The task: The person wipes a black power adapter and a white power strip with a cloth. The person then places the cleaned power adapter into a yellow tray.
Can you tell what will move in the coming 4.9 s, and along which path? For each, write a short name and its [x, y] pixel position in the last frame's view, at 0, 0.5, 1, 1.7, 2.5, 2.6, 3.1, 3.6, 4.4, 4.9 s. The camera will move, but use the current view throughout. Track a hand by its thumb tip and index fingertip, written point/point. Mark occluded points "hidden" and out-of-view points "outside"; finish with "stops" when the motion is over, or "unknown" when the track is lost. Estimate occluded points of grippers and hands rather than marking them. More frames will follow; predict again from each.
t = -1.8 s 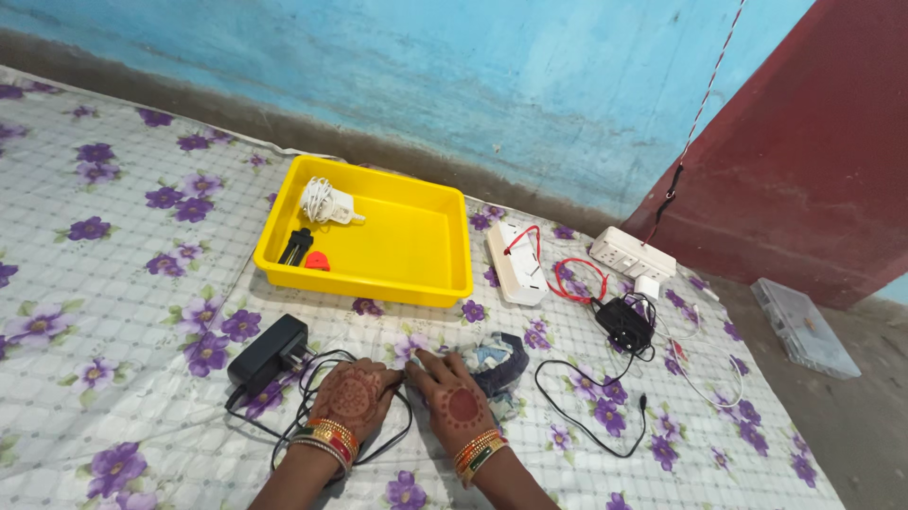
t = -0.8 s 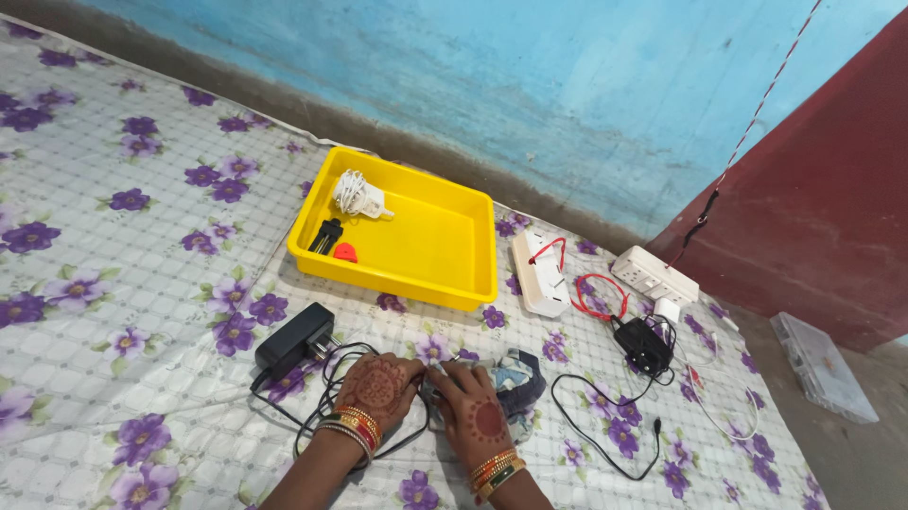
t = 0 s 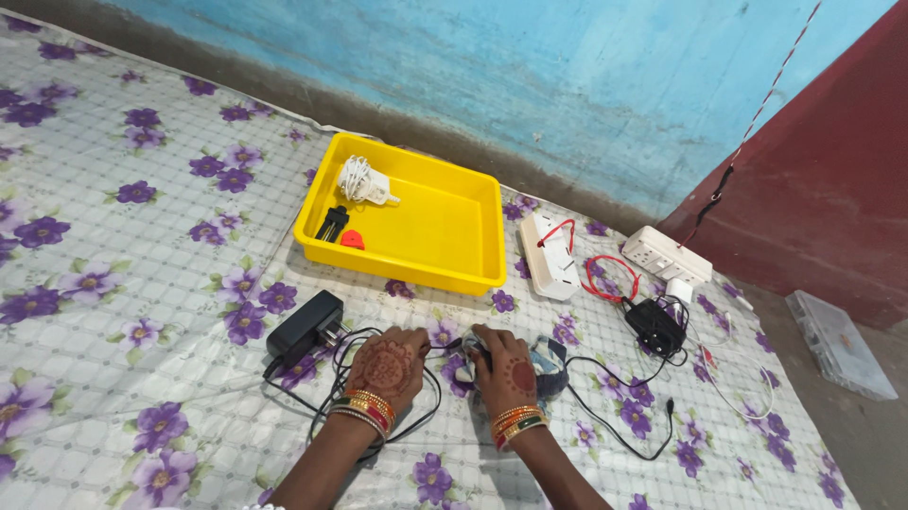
left hand: [420, 360]/[421, 350] [417, 356]/[420, 350] [420, 363]/[422, 351] [420, 363]/[421, 354] [425, 331]/[421, 332] [422, 321]/[424, 322] [419, 328]/[425, 308] [427, 350]/[435, 346] [420, 363]/[427, 351] [418, 363]/[423, 349]
right hand: [475, 355]/[477, 326] [495, 346]/[503, 323] [462, 384]/[444, 352] [464, 385]/[448, 355] [466, 358]/[469, 329] [466, 358]/[470, 330] [467, 359]/[470, 331] [486, 349]/[496, 323] [453, 378]/[445, 341] [474, 374]/[472, 333]

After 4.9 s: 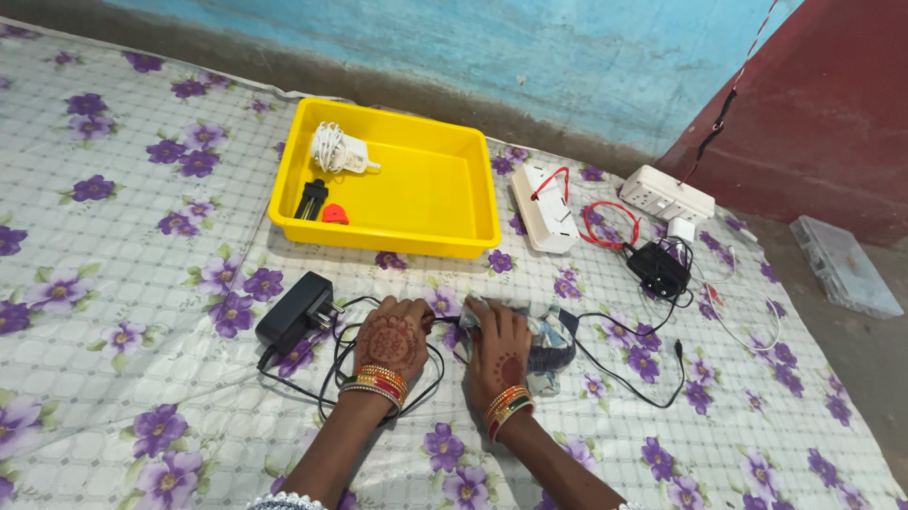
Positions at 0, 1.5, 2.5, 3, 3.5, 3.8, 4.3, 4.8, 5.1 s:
right hand: [476, 338]/[470, 298] [463, 352]/[460, 307] [455, 350]/[448, 310] [459, 358]/[442, 313] [472, 352]/[471, 306] [473, 348]/[465, 305] [478, 353]/[472, 306] [457, 355]/[444, 315] [470, 350]/[465, 305]

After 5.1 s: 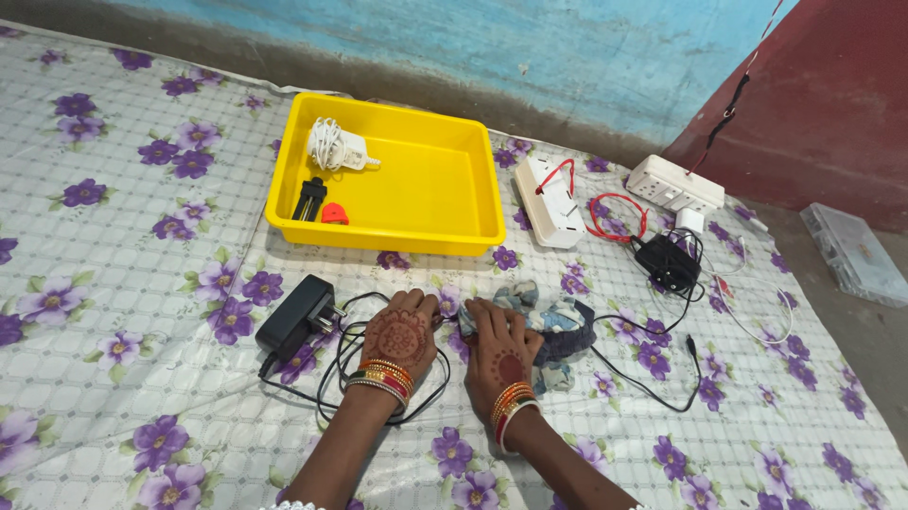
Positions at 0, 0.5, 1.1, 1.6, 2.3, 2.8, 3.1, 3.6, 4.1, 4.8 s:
right hand: [475, 347]/[469, 300] [477, 344]/[466, 301] [478, 350]/[467, 304] [473, 358]/[454, 308] [482, 353]/[470, 305] [486, 362]/[466, 308] [489, 355]/[468, 301] [483, 362]/[462, 309] [475, 356]/[457, 308] [472, 357]/[455, 311]

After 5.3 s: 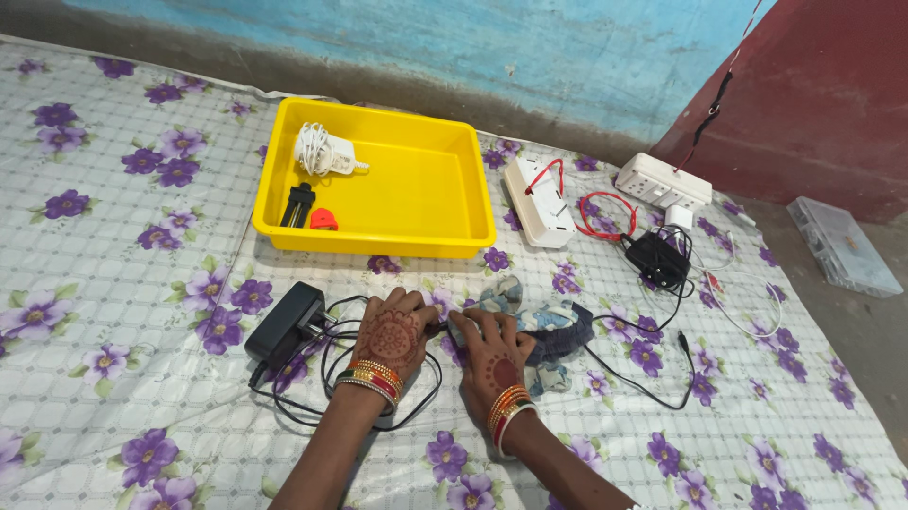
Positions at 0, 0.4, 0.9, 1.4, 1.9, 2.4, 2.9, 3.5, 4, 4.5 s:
blue and grey patterned cloth: [536, 331] [537, 331] [533, 329] [532, 328] [533, 330] [539, 332] [544, 342] [557, 374] [549, 400] [558, 441]
left hand: [422, 341]/[434, 318] [423, 340]/[434, 320] [424, 338]/[435, 320] [422, 338]/[433, 321] [420, 337]/[433, 323] [420, 337]/[435, 322] [423, 341]/[434, 320] [416, 338]/[422, 315] [312, 318]/[301, 277] [318, 332]/[280, 297]
right hand: [475, 363]/[451, 312] [477, 367]/[452, 316] [474, 371]/[446, 320] [471, 364]/[445, 321] [468, 365]/[448, 317] [468, 364]/[449, 319] [481, 368]/[463, 313] [481, 367]/[460, 312] [472, 359]/[463, 325] [402, 375]/[393, 327]

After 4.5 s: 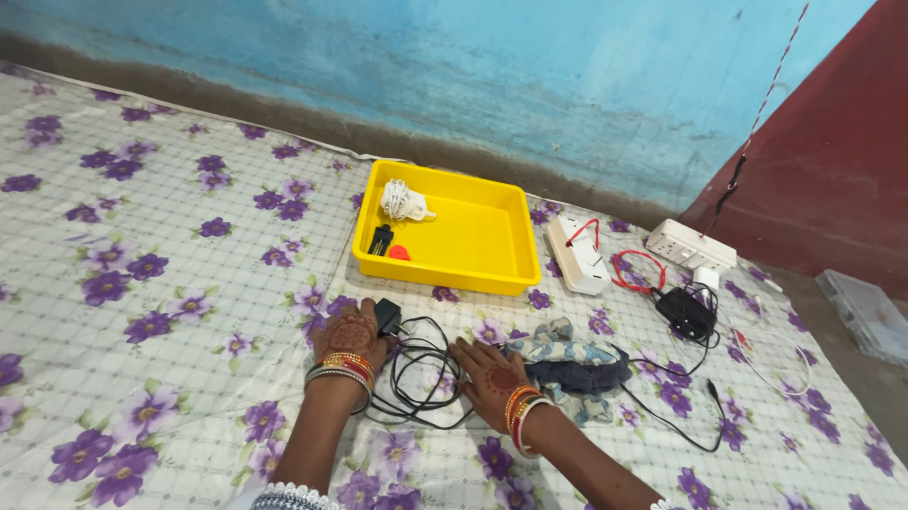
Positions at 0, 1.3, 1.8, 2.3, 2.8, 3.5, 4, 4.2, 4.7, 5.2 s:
black power adapter with cord: [372, 324] [445, 296] [449, 300] [465, 299] [463, 309] [483, 321] [449, 301] [465, 312] [507, 335] [501, 329]
left hand: [395, 343]/[367, 313] [455, 307]/[430, 276] [462, 311]/[433, 284] [478, 317]/[451, 290] [480, 322]/[450, 287] [462, 305]/[471, 306] [413, 290]/[434, 299] [440, 301]/[446, 300] [484, 314]/[494, 310] [481, 311]/[488, 312]
right hand: [461, 387]/[454, 346] [584, 313]/[563, 289] [588, 333]/[593, 303] [481, 352]/[509, 277] [505, 355]/[504, 347] [544, 322]/[543, 308] [507, 383]/[493, 338] [467, 414]/[456, 383] [521, 303]/[511, 294] [534, 310]/[513, 293]

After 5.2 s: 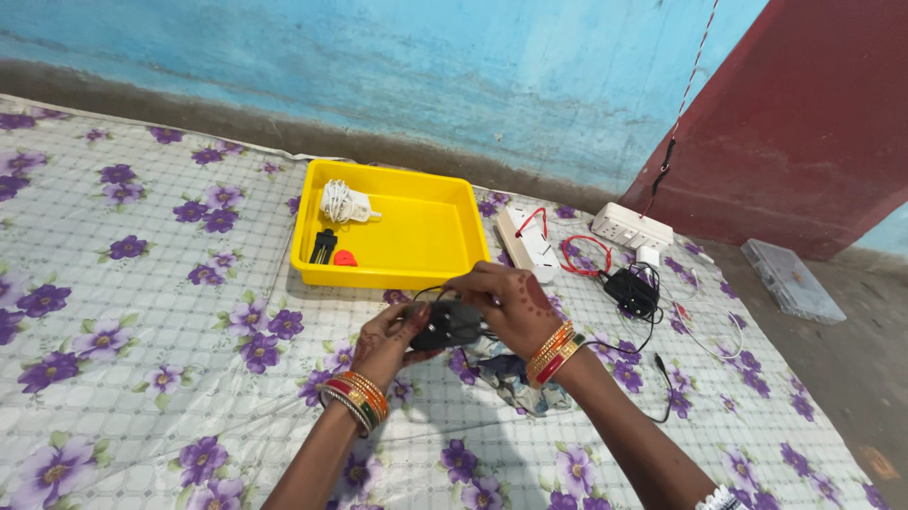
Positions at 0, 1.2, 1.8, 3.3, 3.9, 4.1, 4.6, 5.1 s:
black power adapter with cord: [447, 324] [454, 338] [431, 310] [458, 346] [448, 335] [435, 342] [456, 329] [415, 291]
left hand: [424, 309]/[432, 308] [439, 325]/[443, 313] [415, 304]/[414, 295] [447, 338]/[445, 322] [433, 330]/[435, 309] [435, 349]/[423, 318] [435, 325]/[436, 302] [396, 294]/[390, 275]
right hand: [477, 303]/[454, 287] [480, 296]/[451, 290] [442, 344]/[434, 355] [449, 308]/[451, 307] [486, 318]/[471, 316] [496, 312]/[485, 305] [462, 334]/[448, 319] [435, 374]/[419, 355]

